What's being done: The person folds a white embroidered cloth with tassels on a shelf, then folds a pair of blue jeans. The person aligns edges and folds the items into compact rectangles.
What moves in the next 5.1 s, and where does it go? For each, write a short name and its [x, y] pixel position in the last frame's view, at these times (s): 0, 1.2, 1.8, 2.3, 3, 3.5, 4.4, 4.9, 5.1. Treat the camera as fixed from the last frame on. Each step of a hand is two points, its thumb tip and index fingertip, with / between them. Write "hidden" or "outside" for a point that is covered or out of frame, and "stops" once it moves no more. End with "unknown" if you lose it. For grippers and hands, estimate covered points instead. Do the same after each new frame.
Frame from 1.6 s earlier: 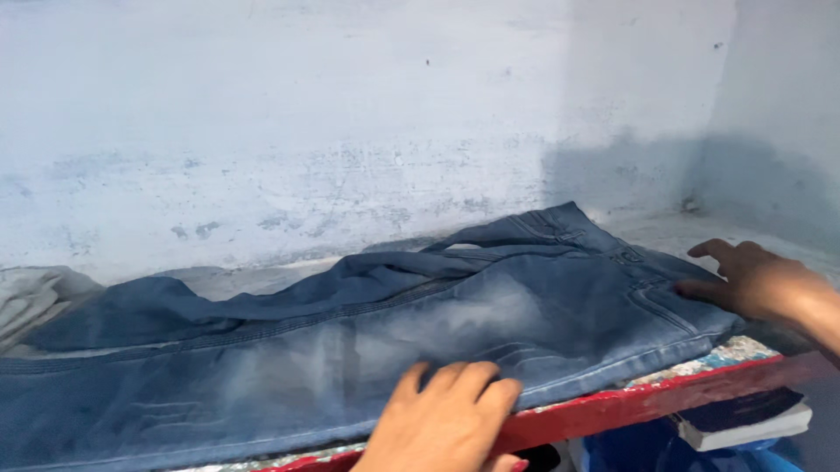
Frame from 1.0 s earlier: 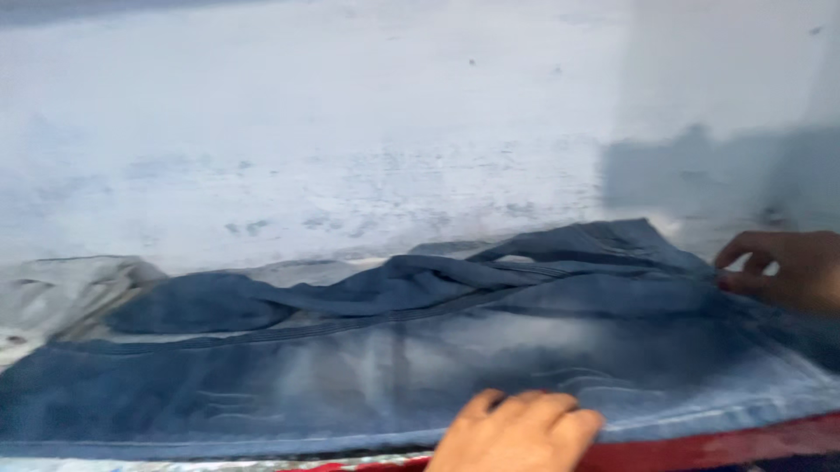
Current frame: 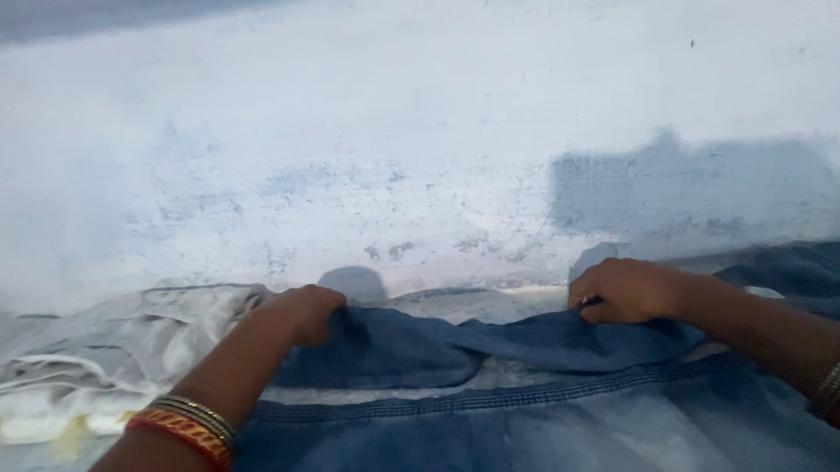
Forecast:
blue jeans: [591, 393] [619, 386] [633, 392] [637, 389] [642, 391] [646, 391] [602, 392] [595, 391] [603, 388]
left hand: [319, 329]/[341, 310] [290, 321]/[280, 308] [409, 359]/[400, 331] [387, 285]/[390, 282] [390, 285]/[376, 239] [329, 334]/[322, 331] [288, 314]/[264, 301] [299, 347]/[279, 323] [282, 342]/[267, 313]
right hand: [582, 315]/[577, 307] [617, 278]/[604, 264] [631, 344]/[603, 313] [618, 282]/[626, 280] [724, 206]/[728, 199] [695, 282]/[692, 283] [656, 345]/[644, 335] [617, 283]/[615, 282] [635, 284]/[638, 284]

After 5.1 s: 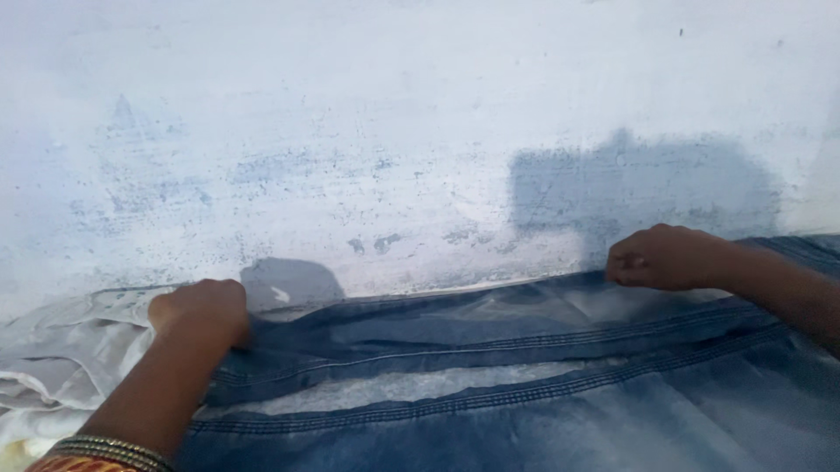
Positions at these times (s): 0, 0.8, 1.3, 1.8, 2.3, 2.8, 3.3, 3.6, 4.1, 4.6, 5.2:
blue jeans: [584, 383] [582, 381] [584, 382] [589, 381] [590, 374] [591, 375] [586, 366] [587, 370] [574, 368] [586, 368] [580, 371]
left hand: [248, 341]/[231, 309] [322, 317]/[317, 306] [287, 305]/[284, 281] [321, 370]/[328, 339] [287, 380]/[304, 355] [232, 324]/[220, 336] [261, 338]/[264, 298] [239, 325]/[256, 264] [196, 388]/[119, 418] [195, 404]/[157, 414] [193, 402]/[155, 369]
right hand: [615, 277]/[617, 277] [623, 275]/[624, 270] [627, 272]/[638, 265] [628, 269]/[638, 264] [629, 233]/[631, 231] [626, 245]/[634, 248] [621, 252]/[636, 260] [620, 257]/[633, 263] [610, 260]/[626, 269] [599, 229]/[598, 222] [779, 242]/[781, 237]

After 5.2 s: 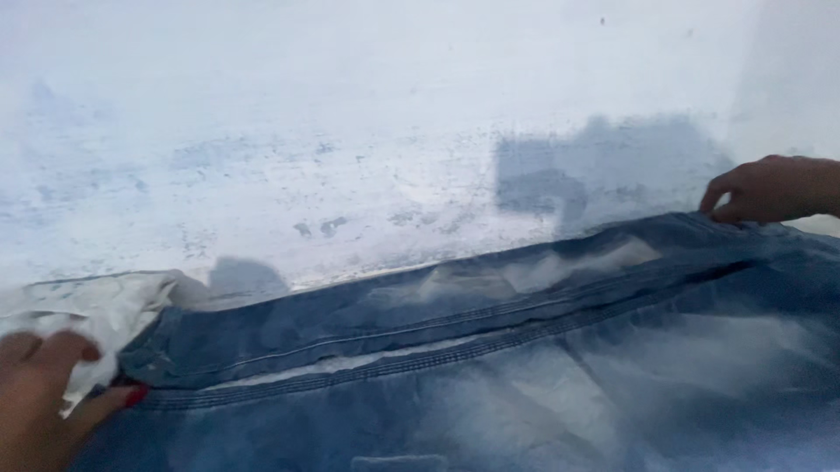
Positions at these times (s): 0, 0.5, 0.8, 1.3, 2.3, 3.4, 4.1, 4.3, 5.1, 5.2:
blue jeans: [525, 347] [558, 343] [560, 329] [580, 331] [584, 325] [613, 319] [606, 321] [604, 322] [618, 324] [610, 322]
left hand: [140, 400]/[98, 369] [578, 378]/[546, 338] [743, 318]/[679, 298] [757, 270]/[695, 279] [770, 270]/[720, 271] [761, 243]/[732, 230] [760, 269]/[723, 286] [748, 239]/[727, 234] [742, 237]/[738, 207] [740, 239]/[729, 201]
right hand: [711, 218]/[714, 213] [805, 234]/[781, 227] outside/[829, 234] [823, 255]/outside [815, 230]/[835, 227] outside outside outside [750, 239]/[737, 225] [749, 236]/[740, 227]

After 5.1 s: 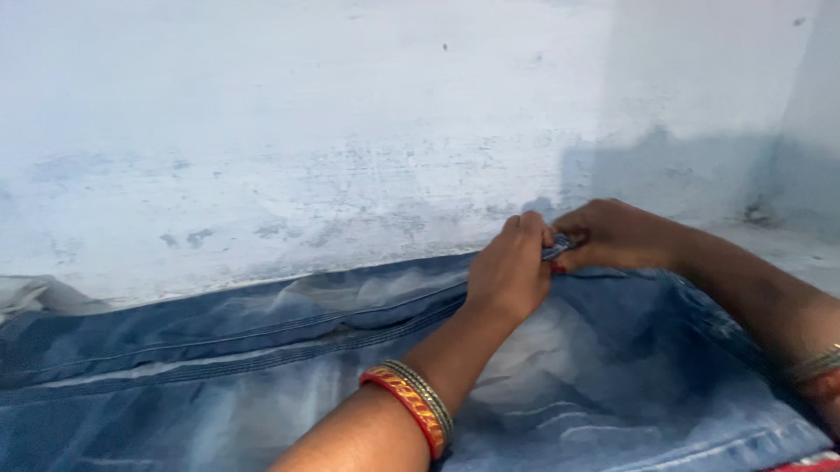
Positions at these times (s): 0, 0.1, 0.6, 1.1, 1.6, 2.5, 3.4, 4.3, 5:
blue jeans: [433, 347] [428, 345] [436, 347] [425, 357] [424, 364] [424, 363] [429, 352] [398, 378] [386, 381]
left hand: [543, 265]/[542, 235] [542, 267]/[536, 230] [441, 271]/[438, 254] [362, 326]/[368, 299] [331, 323]/[354, 326] [353, 337]/[332, 320] [351, 319]/[345, 320] [331, 325]/[330, 307] [263, 385]/[254, 357]
right hand: [553, 267]/[557, 251] [554, 263]/[558, 253] [554, 262]/[557, 254] [561, 252]/[563, 249] [569, 247]/[572, 241] [575, 242]/[574, 235] [572, 253]/[582, 258] [376, 331]/[372, 313] [376, 336]/[374, 315]

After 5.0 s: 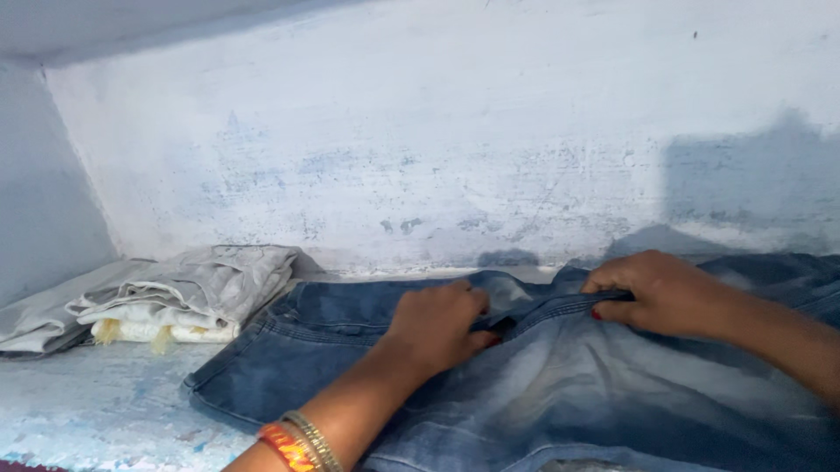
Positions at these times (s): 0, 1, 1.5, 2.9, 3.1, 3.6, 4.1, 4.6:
blue jeans: [604, 361] [603, 365] [601, 367] [672, 363] [679, 365] [670, 349] stops
left hand: [489, 341]/[478, 316] [394, 338]/[405, 329] [404, 339]/[400, 329] [561, 302]/[558, 289] [484, 293]/[476, 294] [450, 353]/[430, 332] [416, 323]/[418, 316] [425, 343]/[411, 329]
right hand: [590, 316]/[582, 296] [589, 312]/[579, 300] [587, 314]/[579, 300] [584, 325]/[572, 301] [582, 316]/[581, 288] [590, 297]/[596, 280] [585, 292]/[598, 267] [584, 293]/[594, 271]

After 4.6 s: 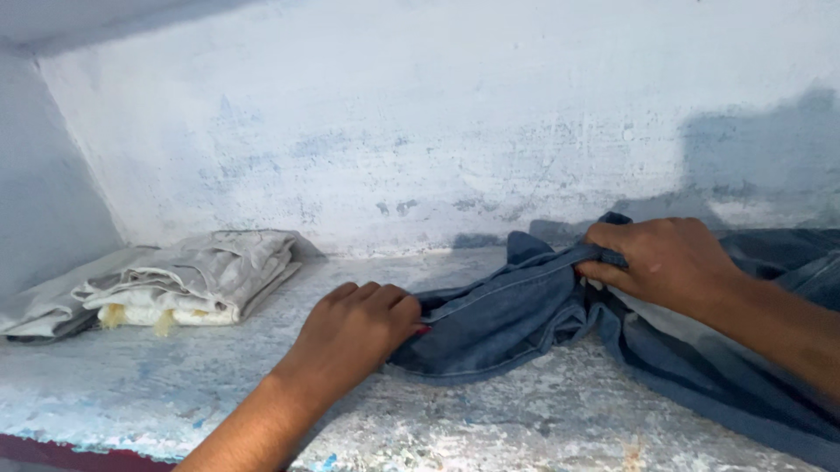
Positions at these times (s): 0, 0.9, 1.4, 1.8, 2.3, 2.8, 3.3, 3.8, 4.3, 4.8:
blue jeans: [676, 330] [701, 338] [724, 342] [751, 346] [687, 331] [755, 345] [767, 336] [797, 333] [782, 336] [790, 333]
left hand: [419, 332]/[405, 318] [414, 264]/[444, 228] [631, 320]/[562, 270] [565, 290]/[549, 273] [440, 258]/[419, 250] [639, 280]/[609, 241] [634, 301]/[597, 294] [631, 291]/[587, 288] [630, 285]/[592, 279] [622, 277]/[582, 273]
right hand: [584, 277]/[595, 255] [577, 292]/[588, 266] [598, 295]/[579, 259] [594, 291]/[577, 258] [634, 260]/[639, 262] [627, 269]/[617, 244] [704, 216]/[686, 207] outside outside outside

